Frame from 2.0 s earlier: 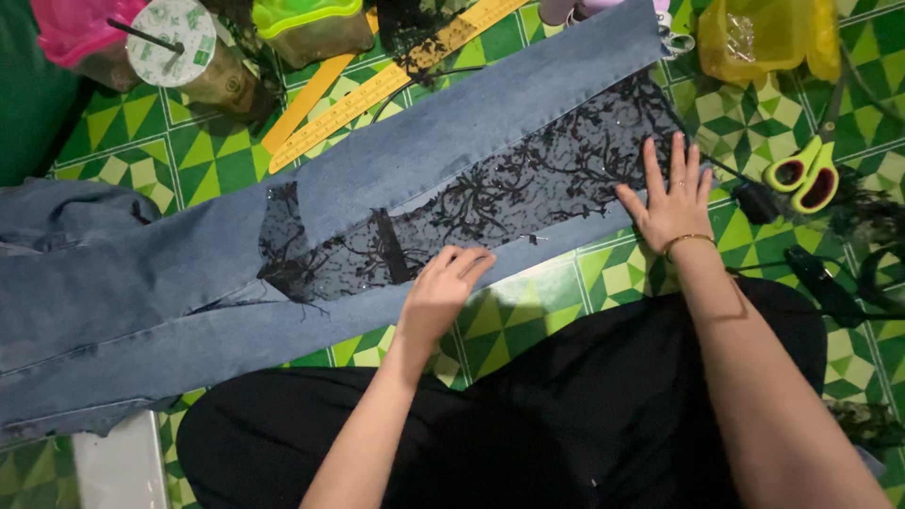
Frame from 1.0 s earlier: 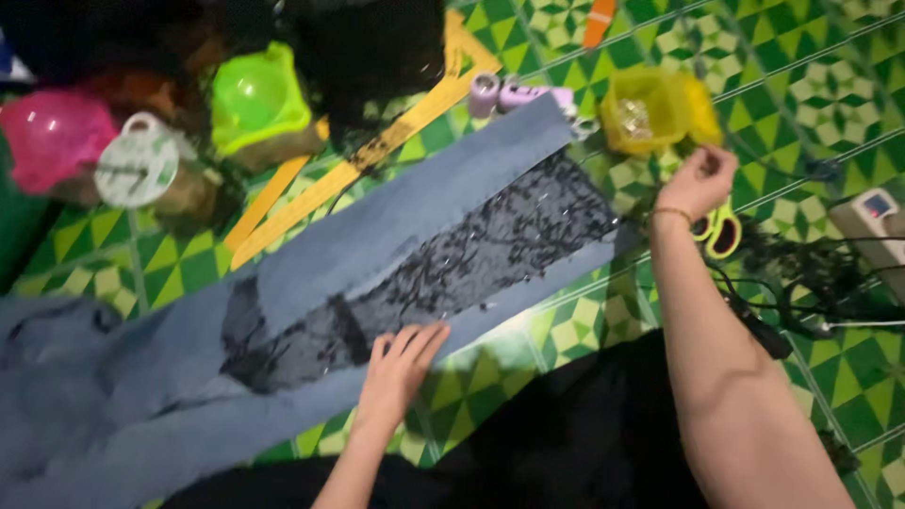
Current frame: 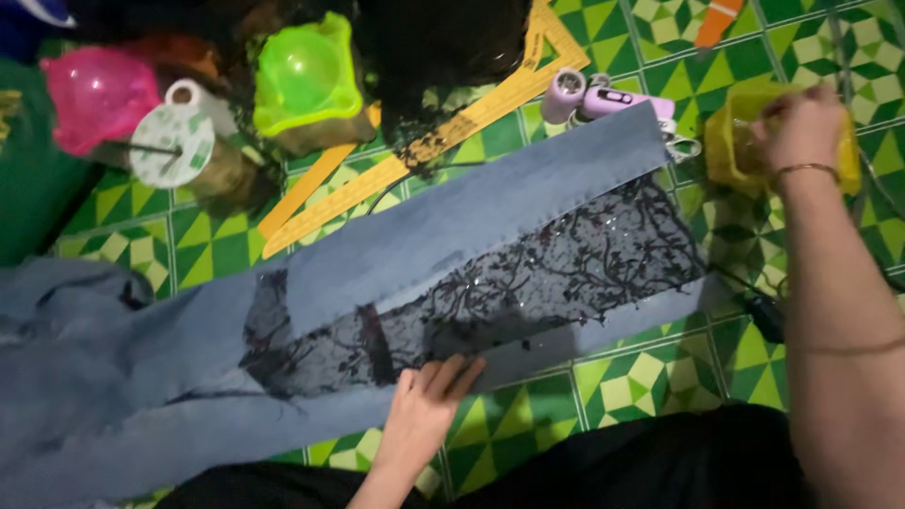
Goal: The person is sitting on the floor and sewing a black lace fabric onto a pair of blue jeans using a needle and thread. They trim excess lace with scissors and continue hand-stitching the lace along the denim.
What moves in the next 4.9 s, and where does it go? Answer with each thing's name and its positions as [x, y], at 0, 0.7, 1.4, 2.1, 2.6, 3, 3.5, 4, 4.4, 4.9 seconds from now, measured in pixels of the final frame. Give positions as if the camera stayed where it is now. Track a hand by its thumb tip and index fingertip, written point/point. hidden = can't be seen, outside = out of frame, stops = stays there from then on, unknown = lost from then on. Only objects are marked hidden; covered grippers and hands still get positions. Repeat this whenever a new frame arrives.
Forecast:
left hand: [448, 401]/[475, 358] [462, 410]/[476, 372] [461, 413]/[477, 378] [464, 410]/[478, 375] [463, 414]/[476, 376] stops
right hand: [761, 125]/[776, 115] [502, 363]/[503, 358] [503, 370]/[495, 361] [504, 369]/[500, 362] [502, 359]/[496, 358] [496, 358]/[493, 358] [500, 350]/[494, 354] [505, 358]/[497, 357] [508, 362]/[496, 355] [504, 355]/[499, 356]

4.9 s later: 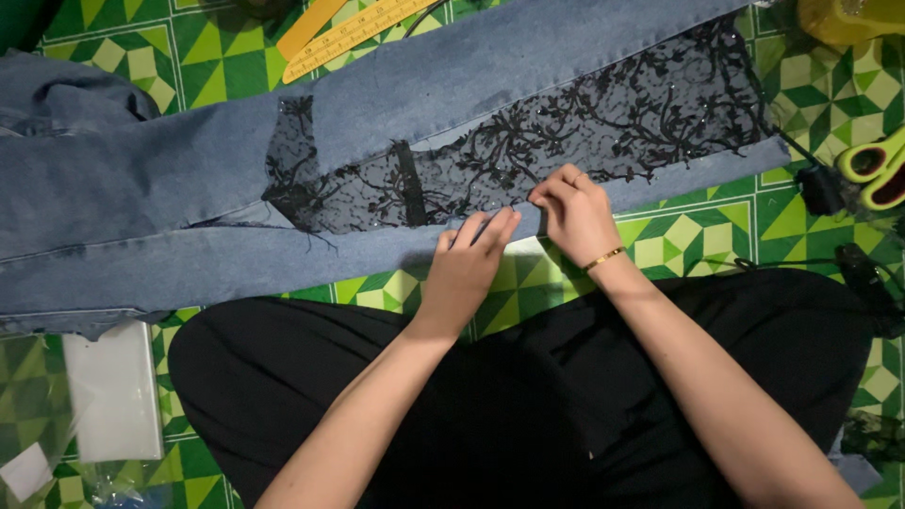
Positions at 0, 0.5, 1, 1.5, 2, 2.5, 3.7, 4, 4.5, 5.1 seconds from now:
left hand: [494, 254]/[513, 211] [492, 255]/[513, 212] [495, 252]/[514, 214] [492, 250]/[515, 214] [493, 251]/[514, 213] [492, 250]/[514, 214] [495, 268]/[502, 229] [494, 260]/[502, 227] [485, 253]/[494, 215] [481, 256]/[495, 214]

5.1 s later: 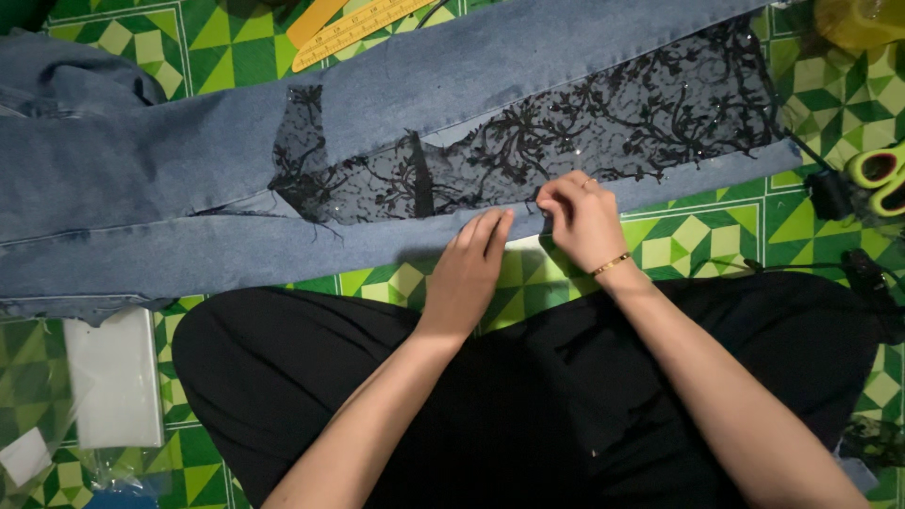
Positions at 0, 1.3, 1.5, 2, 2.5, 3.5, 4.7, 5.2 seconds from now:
blue jeans: [358, 116] [358, 116] [358, 116] [358, 116] [363, 110] [365, 116] [364, 82] [369, 68]
black lace panel: [546, 131] [546, 131] [546, 131] [546, 131] [555, 139] [554, 140] [560, 130] [571, 122]
left hand: [491, 254]/[506, 212] [499, 246]/[505, 218] [468, 227]/[459, 214] [458, 225]/[440, 219] [443, 227]/[435, 221] [343, 233]/[365, 215] [311, 162]/[276, 128] [396, 172]/[394, 160]
right hand: [548, 199]/[545, 197] [537, 202]/[535, 194] [564, 191]/[569, 187] [573, 197]/[583, 185] [508, 233]/[509, 224] [506, 230]/[507, 220] [722, 125]/[739, 75] [719, 98]/[749, 53]

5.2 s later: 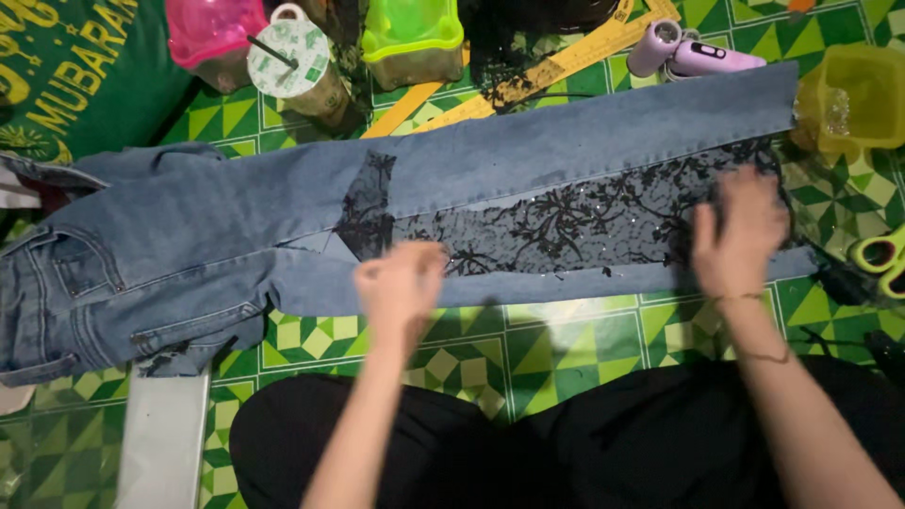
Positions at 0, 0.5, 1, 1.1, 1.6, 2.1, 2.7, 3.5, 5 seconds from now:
left hand: [435, 261]/[433, 251] [484, 291]/[482, 300] [489, 298]/[491, 297] [493, 302]/[499, 297] [501, 299]/[495, 289] [499, 287]/[493, 276] [496, 290]/[493, 276] [504, 297]/[495, 291] [468, 308]/[470, 303]
right hand: [696, 212]/[714, 181] [607, 252]/[622, 210] [541, 275]/[525, 265] [521, 276]/[510, 268] [510, 261]/[511, 257] [514, 262]/[513, 255] [515, 290]/[518, 278] [523, 275]/[511, 269] [513, 280]/[515, 271]

